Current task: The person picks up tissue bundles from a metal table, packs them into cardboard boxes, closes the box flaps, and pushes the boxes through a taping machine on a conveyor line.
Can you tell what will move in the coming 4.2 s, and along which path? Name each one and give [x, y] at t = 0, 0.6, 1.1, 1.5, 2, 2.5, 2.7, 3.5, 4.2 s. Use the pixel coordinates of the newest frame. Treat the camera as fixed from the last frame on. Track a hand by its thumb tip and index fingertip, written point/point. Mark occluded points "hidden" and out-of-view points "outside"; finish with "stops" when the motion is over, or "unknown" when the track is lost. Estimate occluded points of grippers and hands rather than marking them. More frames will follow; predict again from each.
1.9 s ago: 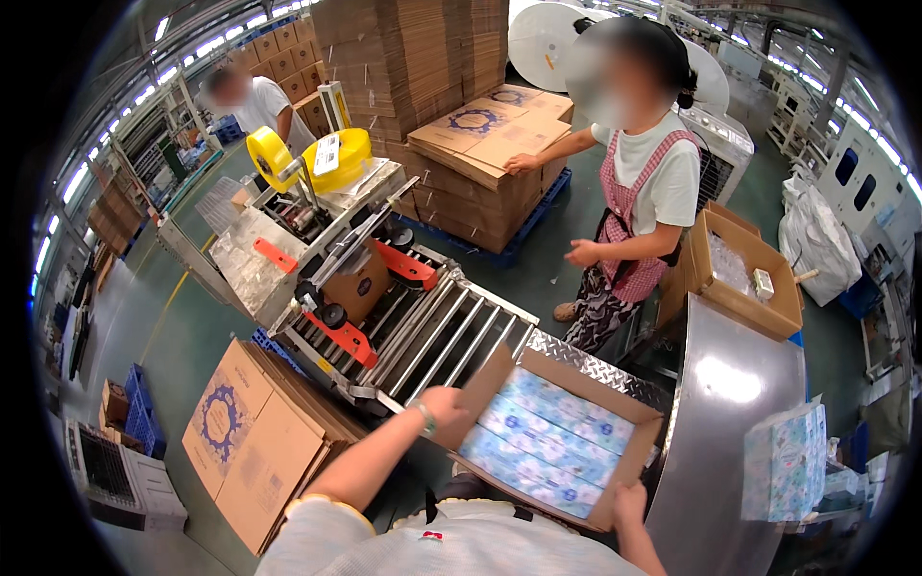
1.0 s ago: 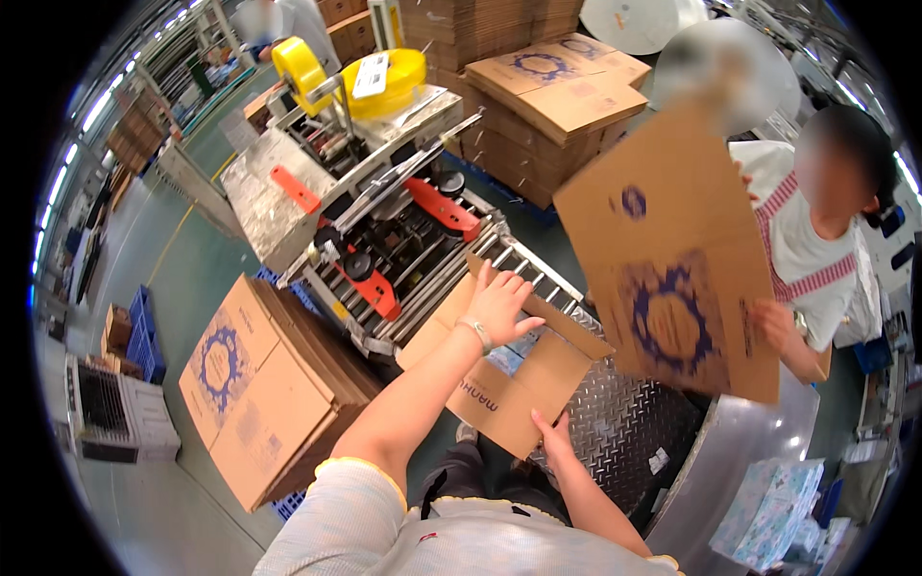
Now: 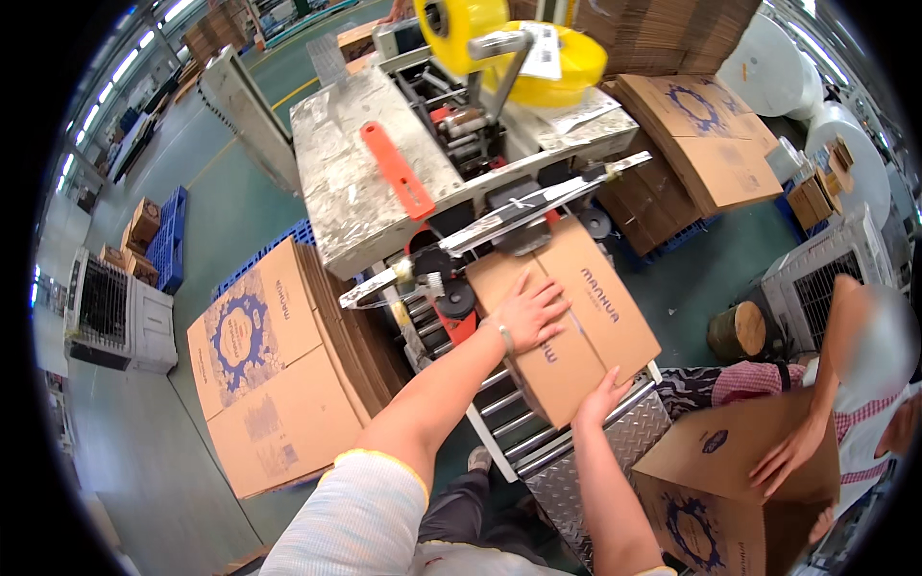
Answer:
filled cardboard box: [565, 317] [499, 288] [499, 288] hidden hidden hidden hidden hidden hidden
printed cardboard carton: [271, 367] [264, 380] [212, 384] outside outside outside outside outside [570, 522]
left hand: [560, 328]/[566, 301] [375, 453]/[372, 426] [228, 469]/[224, 459] unknown
right hand: [617, 369]/[629, 369] [562, 443]/[562, 440] [560, 495]/[559, 488] outside outside outside outside outside [619, 561]/[615, 554]

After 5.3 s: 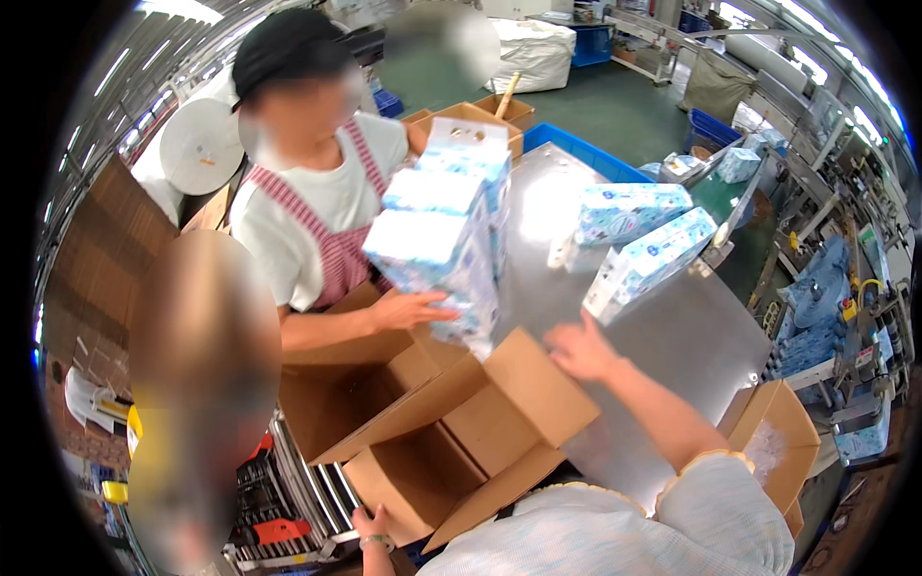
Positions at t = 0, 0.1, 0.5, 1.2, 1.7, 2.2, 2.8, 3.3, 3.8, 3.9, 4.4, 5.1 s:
blue floral tissue pack: [651, 262] [679, 253] [632, 279] [593, 332] [468, 444] [507, 481] [504, 469] [510, 464] [510, 464] [510, 464] [510, 464] hidden
blue floral tissue pack: [630, 213] [630, 213] [630, 213] [627, 235] [640, 350] [419, 462] [479, 443] [479, 443] [479, 443] [479, 443] hidden hidden
blue floral tissue pack: [738, 164] [738, 164] [738, 164] [738, 164] [738, 164] [738, 164] [738, 164] [648, 257] [629, 294] [628, 281] [472, 452] [488, 487]
blue floral tissue pack: hidden hidden hidden [721, 188] [721, 188] [721, 188] [721, 188] [721, 188] [699, 252] [683, 277] [649, 359] [461, 434]
left hand: [380, 506]/[364, 504] [370, 497]/[347, 485] [524, 372]/[530, 339] [545, 371]/[573, 345] [441, 490]/[412, 465] [484, 497]/[484, 467] [477, 479]/[469, 460] [543, 363]/[548, 330] [546, 346]/[566, 308] [531, 348]/[536, 304] [465, 501]/[439, 462] [491, 495]/[476, 473]
right hand: [572, 356]/[560, 323] [635, 296]/[620, 265] [599, 292]/[596, 254] [599, 264]/[610, 265] [618, 367]/[620, 311] [469, 464]/[417, 454] [490, 406]/[486, 393] [591, 297]/[587, 259] [647, 283]/[656, 281] [641, 330]/[650, 325] [638, 373]/[644, 325] [447, 445]/[414, 457]

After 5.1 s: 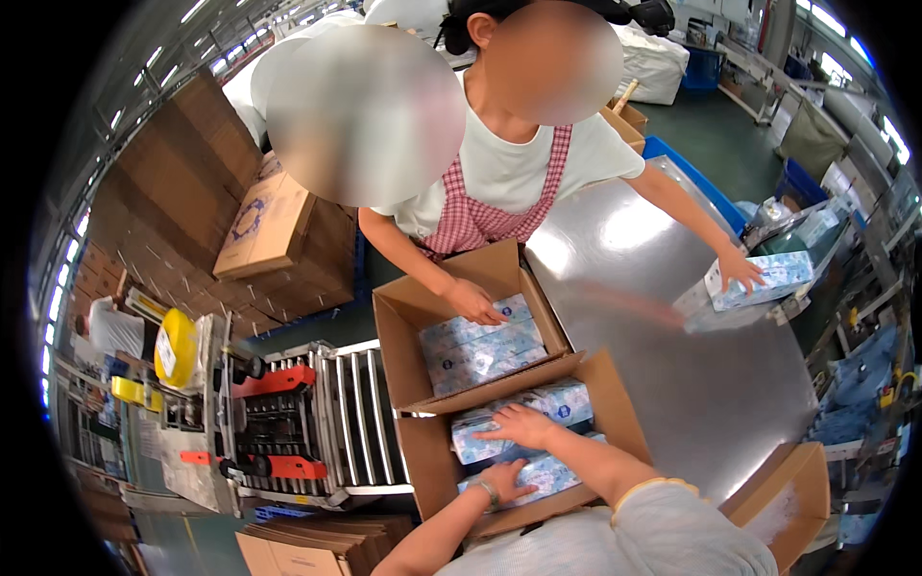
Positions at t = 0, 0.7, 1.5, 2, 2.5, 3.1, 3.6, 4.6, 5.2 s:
small clear plastic piece: hidden hidden [777, 527] [578, 462] [526, 426] hidden hidden hidden hidden
flat orange tool: [197, 458] [197, 458] [197, 458] [197, 458] [197, 458] [197, 458] [197, 458] [187, 459] [218, 477]
left hand: [533, 488]/[521, 463] [513, 449]/[505, 418] [514, 449]/[512, 434] [577, 475]/[568, 458] [502, 446]/[501, 443] [490, 483]/[483, 469] [437, 525]/[428, 514] [349, 530]/[354, 530] [332, 519]/[334, 517]
right hand: [504, 429]/[469, 435] [748, 523]/[761, 533] [765, 516]/[769, 515] [591, 435]/[587, 437] [549, 410]/[546, 400] [547, 419]/[549, 412] [438, 481]/[446, 476] [215, 461]/[213, 445] [254, 481]/[254, 470]

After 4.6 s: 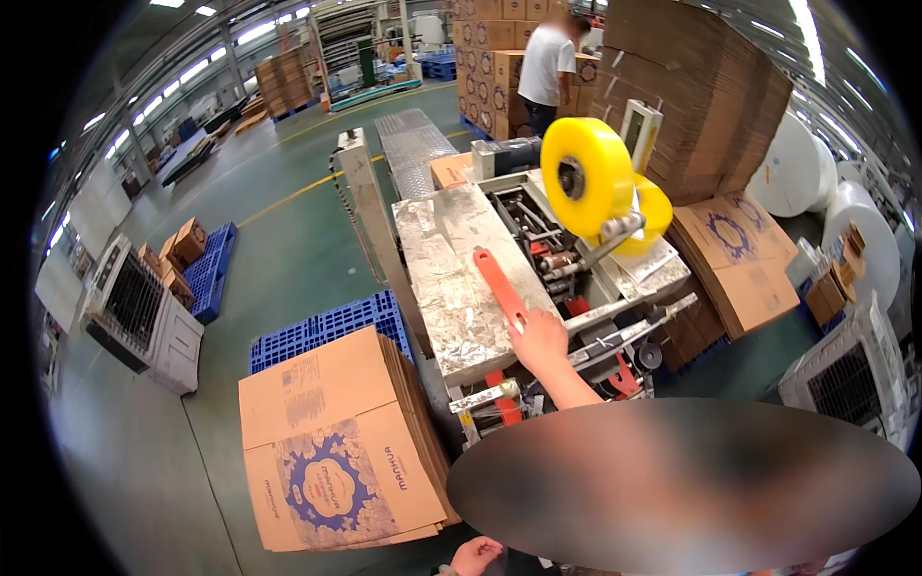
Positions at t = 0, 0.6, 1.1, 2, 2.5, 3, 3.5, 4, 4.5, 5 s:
flat orange tool: [500, 288] [517, 374] [511, 418] [467, 439] [499, 426] [453, 448] [451, 457] [515, 418] [496, 427] [566, 413]
left hand: [502, 546]/[503, 548] [506, 522]/[507, 520] [503, 551]/[505, 546] [495, 552]/[496, 548] [501, 548]/[502, 544] [496, 536]/[499, 532] [498, 546]/[501, 542] [498, 544]/[500, 541] [498, 544]/[500, 541] [466, 489]/[466, 483]
right hand: [511, 331]/[533, 323] [534, 431]/[543, 420] [503, 466]/[523, 460] [478, 484]/[500, 473] [498, 467]/[518, 467] [478, 500]/[489, 483] [491, 494]/[500, 476] [509, 475]/[522, 464] [497, 482]/[512, 468] [581, 470]/[593, 448]

